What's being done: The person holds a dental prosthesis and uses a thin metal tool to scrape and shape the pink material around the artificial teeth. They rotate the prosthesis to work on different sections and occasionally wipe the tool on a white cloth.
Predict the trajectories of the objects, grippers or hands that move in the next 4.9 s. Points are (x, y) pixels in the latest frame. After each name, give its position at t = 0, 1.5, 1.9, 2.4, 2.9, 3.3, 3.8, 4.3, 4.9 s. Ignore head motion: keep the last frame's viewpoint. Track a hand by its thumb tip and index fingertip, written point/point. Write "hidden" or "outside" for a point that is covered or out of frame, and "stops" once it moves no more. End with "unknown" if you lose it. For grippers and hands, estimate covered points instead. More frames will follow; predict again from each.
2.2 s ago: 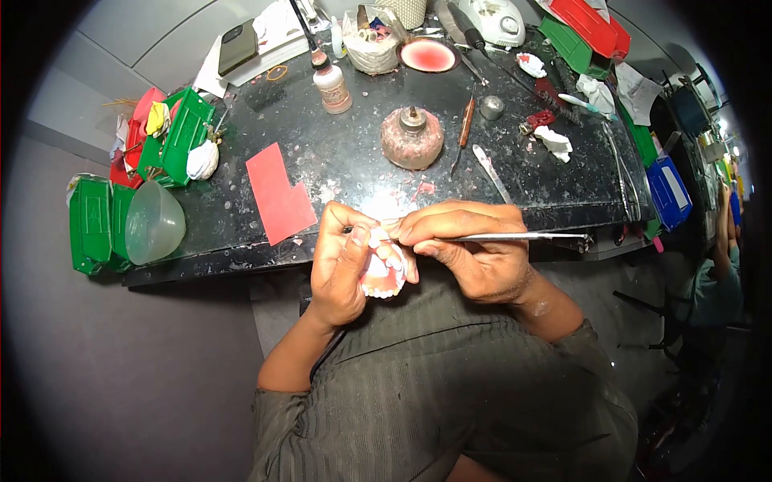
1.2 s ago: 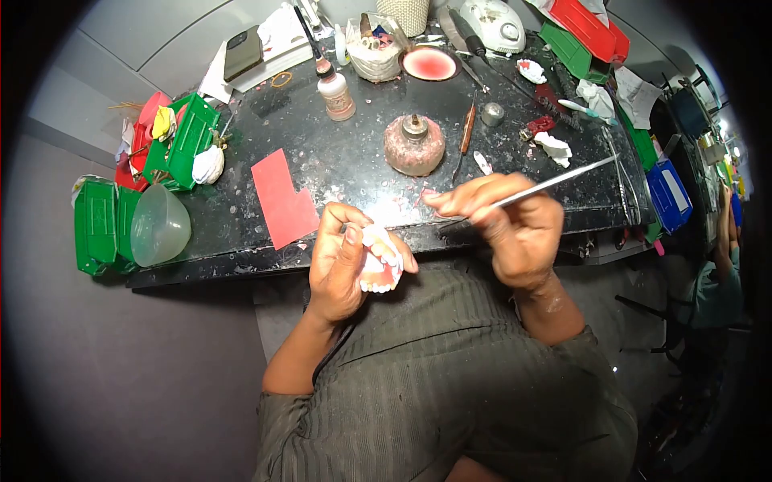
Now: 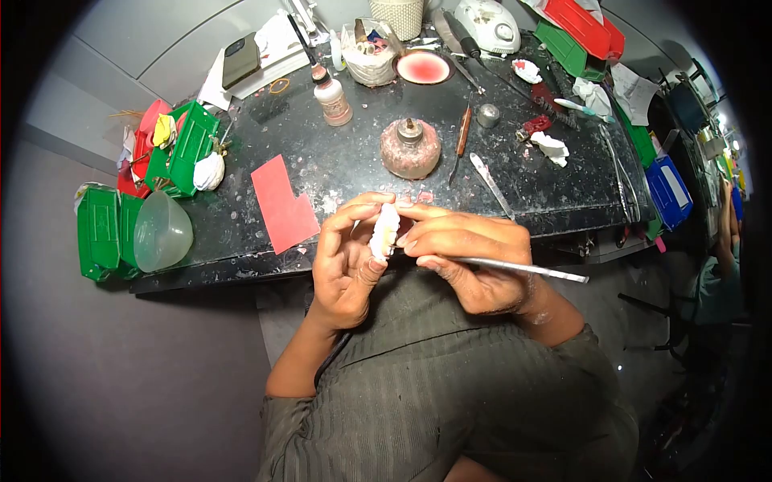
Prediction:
pink and white dental prosthesis: (385, 234) (389, 232) (377, 219) (395, 227) (376, 240) (371, 249) (372, 251) (371, 251) (352, 248)
thin double-ended metal carver: (497, 264) (506, 262) (524, 226) (463, 269) (487, 263) (486, 257) (462, 257) (459, 270) (515, 210)
left hand: (387, 263)/(372, 204) (380, 261)/(378, 198) (394, 255)/(351, 198) (411, 263)/(371, 215) (402, 250)/(386, 203) (369, 250)/(374, 210) (366, 259)/(366, 216) (366, 259)/(365, 215) (363, 255)/(372, 224)
right hand: (419, 255)/(414, 240) (435, 250)/(421, 223) (466, 216)/(454, 197) (407, 249)/(402, 216) (424, 238)/(408, 219) (420, 254)/(407, 239) (399, 258)/(391, 243) (398, 262)/(391, 250) (452, 224)/(447, 227)

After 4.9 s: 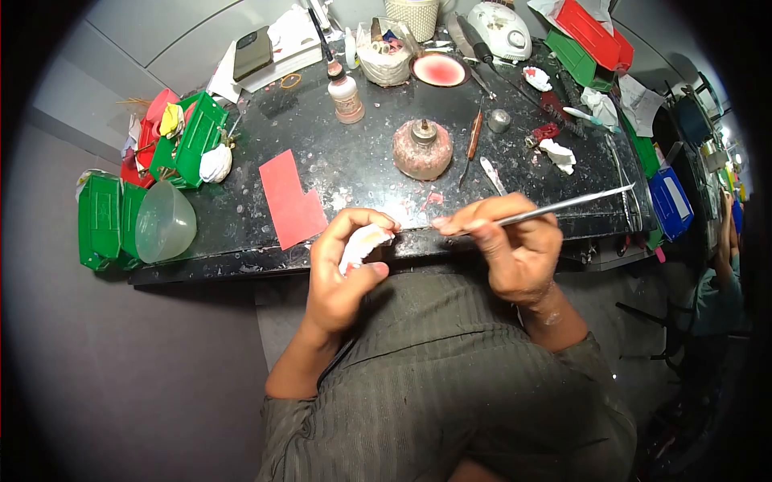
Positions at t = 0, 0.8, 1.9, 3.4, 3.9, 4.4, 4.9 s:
pink and white dental prosthesis: (363, 246) (397, 229) (388, 240) (383, 232) (394, 227) (402, 227) (394, 231)
thin double-ended metal carver: (531, 213) (521, 238) (502, 260) (531, 177) stops
flat-handled metal scalpel: (495, 178) (495, 178) (495, 178) (512, 188) (564, 186) (496, 279) (483, 292)
left hand: (374, 253)/(384, 223) (412, 255)/(389, 185) (409, 251)/(383, 203) (386, 270)/(355, 179) (415, 256)/(376, 184) (415, 244)/(388, 206) (402, 240)/(383, 211)
right hand: (466, 225)/(461, 228) (452, 233)/(450, 219) (428, 249)/(424, 233) (538, 222)/(539, 217) (511, 219)/(512, 209) (445, 250)/(444, 224) (424, 261)/(422, 238)

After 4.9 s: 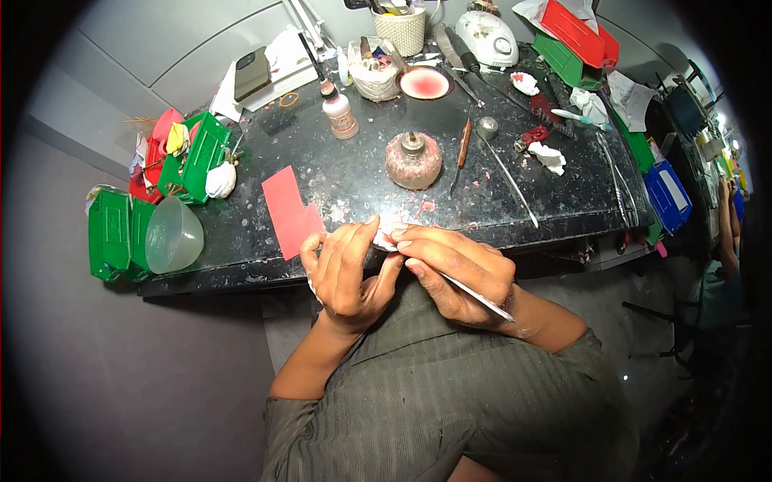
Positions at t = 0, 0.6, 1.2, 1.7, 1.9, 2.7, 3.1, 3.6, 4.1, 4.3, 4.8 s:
pink and white dental prosthesis: (386, 237) (386, 238) (389, 242) (398, 244) (398, 243) (399, 247) (402, 248) (403, 253) (402, 256) (402, 256) (401, 263)
flat-handled metal scalpel: (463, 288) (465, 293) (472, 283) (484, 237) (482, 242) (482, 235) (495, 212) (484, 258) (481, 265) (491, 258) (492, 250)
left hand: (395, 246)/(374, 219) (398, 254)/(372, 223) (410, 267)/(374, 215) (408, 265)/(381, 209) (407, 261)/(384, 209) (408, 267)/(390, 215) (410, 270)/(391, 212) (411, 279)/(389, 213) (411, 283)/(391, 218) (407, 283)/(396, 216) (401, 286)/(405, 227)
right hand: (412, 263)/(408, 242) (415, 264)/(411, 245) (421, 258)/(416, 247) (426, 243)/(420, 230) (423, 243)/(418, 232) (428, 244)/(420, 237) (444, 232)/(437, 224) (427, 251)/(423, 235) (424, 256)/(420, 242) (433, 247)/(430, 235) (434, 259)/(432, 246)

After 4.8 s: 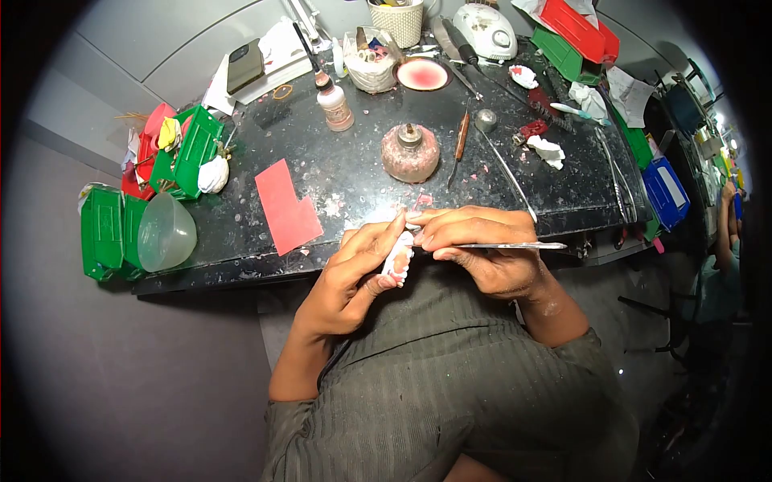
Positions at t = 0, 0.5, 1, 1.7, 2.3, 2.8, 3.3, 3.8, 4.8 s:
pink and white dental prosthesis: (398, 258) (398, 257) (402, 264) (395, 235) (394, 237) (391, 236) (392, 255) (376, 278) (374, 277)
flat-handled metal scalpel: (493, 246) (489, 242) (493, 258) (479, 254) (479, 264) (516, 215) (486, 262) (471, 274) (475, 292)
left hand: (398, 282)/(403, 221) (399, 280)/(402, 221) (398, 285)/(398, 218) (410, 259)/(382, 213) (412, 258)/(381, 215) (409, 262)/(372, 208) (386, 260)/(395, 224) (358, 265)/(401, 262) (351, 251)/(401, 266)
right hand: (432, 254)/(430, 242) (432, 252)/(427, 243) (429, 255)/(427, 243) (420, 243)/(415, 231) (421, 250)/(416, 235) (449, 228)/(445, 224) (423, 264)/(421, 246) (414, 284)/(409, 269) (417, 277)/(412, 264)

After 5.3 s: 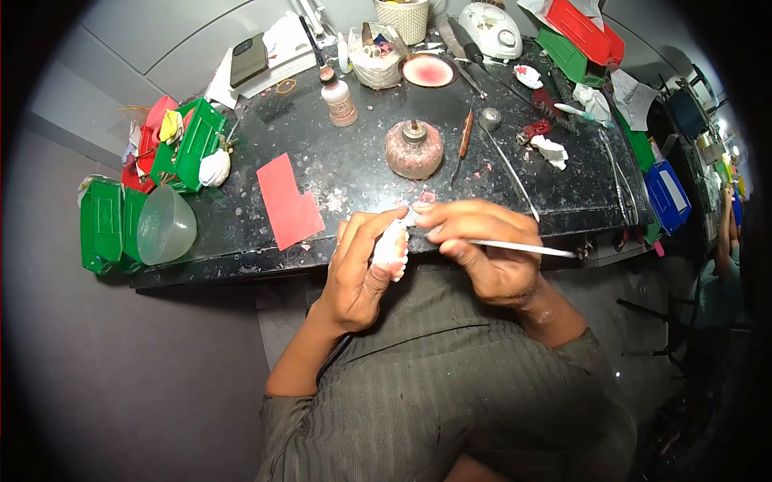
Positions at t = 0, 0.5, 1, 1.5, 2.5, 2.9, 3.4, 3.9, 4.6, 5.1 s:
pink and white dental prosthesis: (392, 249) (386, 263) (376, 282) (392, 244) (385, 237) (386, 234) (391, 236) (398, 246) (401, 262) (403, 270)
flat-handled metal scalpel: (502, 245) (486, 252) (488, 279) (509, 229) (477, 250) (479, 250) (480, 250) (488, 243) (490, 246) (484, 241)
left hand: (388, 262)/(401, 211) (358, 254)/(408, 239) (364, 228)/(415, 272) (402, 263)/(390, 208) (411, 253)/(368, 211) (411, 254)/(367, 211) (413, 257)/(373, 210) (409, 266)/(389, 213) (392, 275)/(404, 223) (385, 271)/(413, 234)
right hand: (443, 240)/(440, 230) (423, 268)/(421, 253) (430, 260)/(422, 253) (457, 212)/(453, 202) (420, 244)/(415, 234) (422, 244)/(417, 233) (426, 244)/(421, 236) (434, 250)/(429, 241) (433, 261)/(429, 253) (437, 261)/(430, 256)

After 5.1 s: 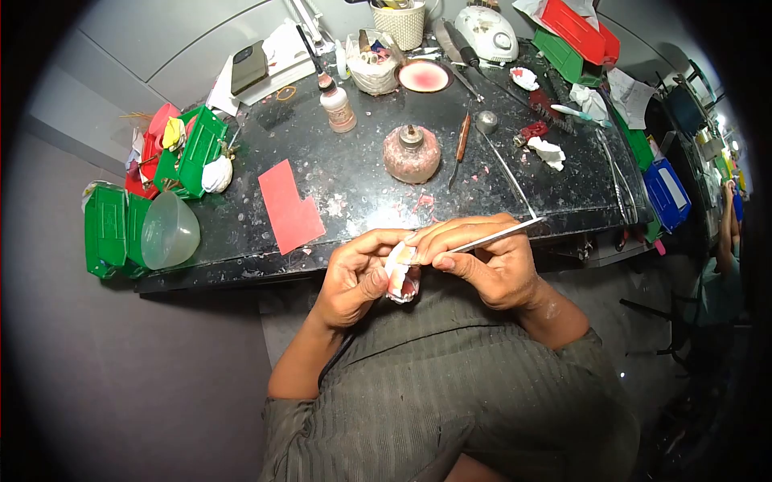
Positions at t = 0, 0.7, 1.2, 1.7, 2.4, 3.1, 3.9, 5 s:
pink and white dental prosthesis: (402, 272) (399, 270) (385, 237) (382, 240) (389, 242) (388, 238) (385, 247) (387, 259)
flat-handled metal scalpel: (480, 242) (472, 222) (522, 183) (477, 251) (474, 246) (525, 171) (478, 237) (480, 249)
left hand: (383, 274)/(411, 237) (380, 270)/(413, 236) (409, 263)/(368, 210) (413, 265)/(361, 217) (411, 265)/(369, 217) (406, 262)/(370, 212) (407, 261)/(374, 214) (375, 259)/(392, 226)
right hand: (434, 263)/(427, 258) (437, 245)/(422, 244) (487, 193)/(476, 193) (425, 251)/(415, 242) (428, 251)/(415, 246) (492, 177)/(480, 179) (433, 245)/(420, 238) (425, 255)/(419, 241)

